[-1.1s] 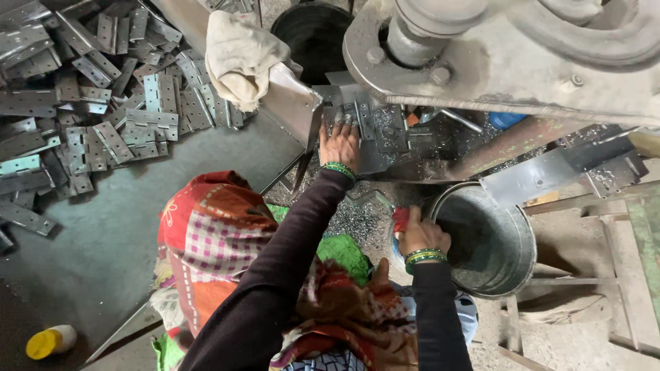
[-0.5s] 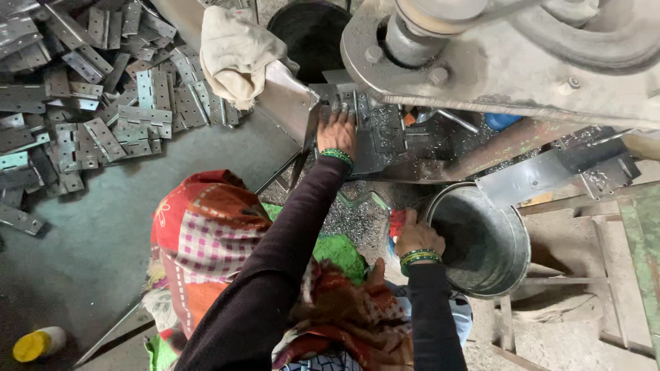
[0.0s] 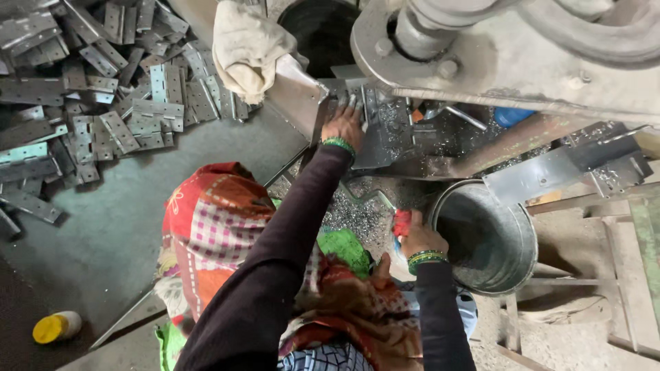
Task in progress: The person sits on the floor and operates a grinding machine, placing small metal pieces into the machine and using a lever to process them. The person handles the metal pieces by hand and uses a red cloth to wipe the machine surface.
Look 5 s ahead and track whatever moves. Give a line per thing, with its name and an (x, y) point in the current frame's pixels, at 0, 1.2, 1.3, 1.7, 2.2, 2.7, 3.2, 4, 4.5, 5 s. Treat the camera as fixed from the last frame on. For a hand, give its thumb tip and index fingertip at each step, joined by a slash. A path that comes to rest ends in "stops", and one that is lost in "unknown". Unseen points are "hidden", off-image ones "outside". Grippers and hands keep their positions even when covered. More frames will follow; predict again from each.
steel hinge with holes: (365, 107) (362, 149) (364, 146) (370, 133) (371, 135) (371, 134) (369, 135) (368, 124) (367, 115) (366, 110)
left hand: (364, 124)/(362, 100) (364, 166)/(361, 134) (367, 167)/(357, 132) (374, 155)/(359, 123) (365, 161)/(361, 133) (367, 164)/(360, 137) (374, 154)/(360, 130) (363, 143)/(360, 125) (361, 129)/(361, 110) (361, 128)/(360, 112)
right hand: (404, 238)/(416, 213) (389, 238)/(407, 217) (391, 234)/(414, 216) (387, 237)/(411, 219) (392, 238)/(413, 221) (400, 233)/(418, 214) (403, 227)/(422, 209) (401, 237)/(417, 219) (407, 229)/(423, 210) (407, 236)/(422, 216)

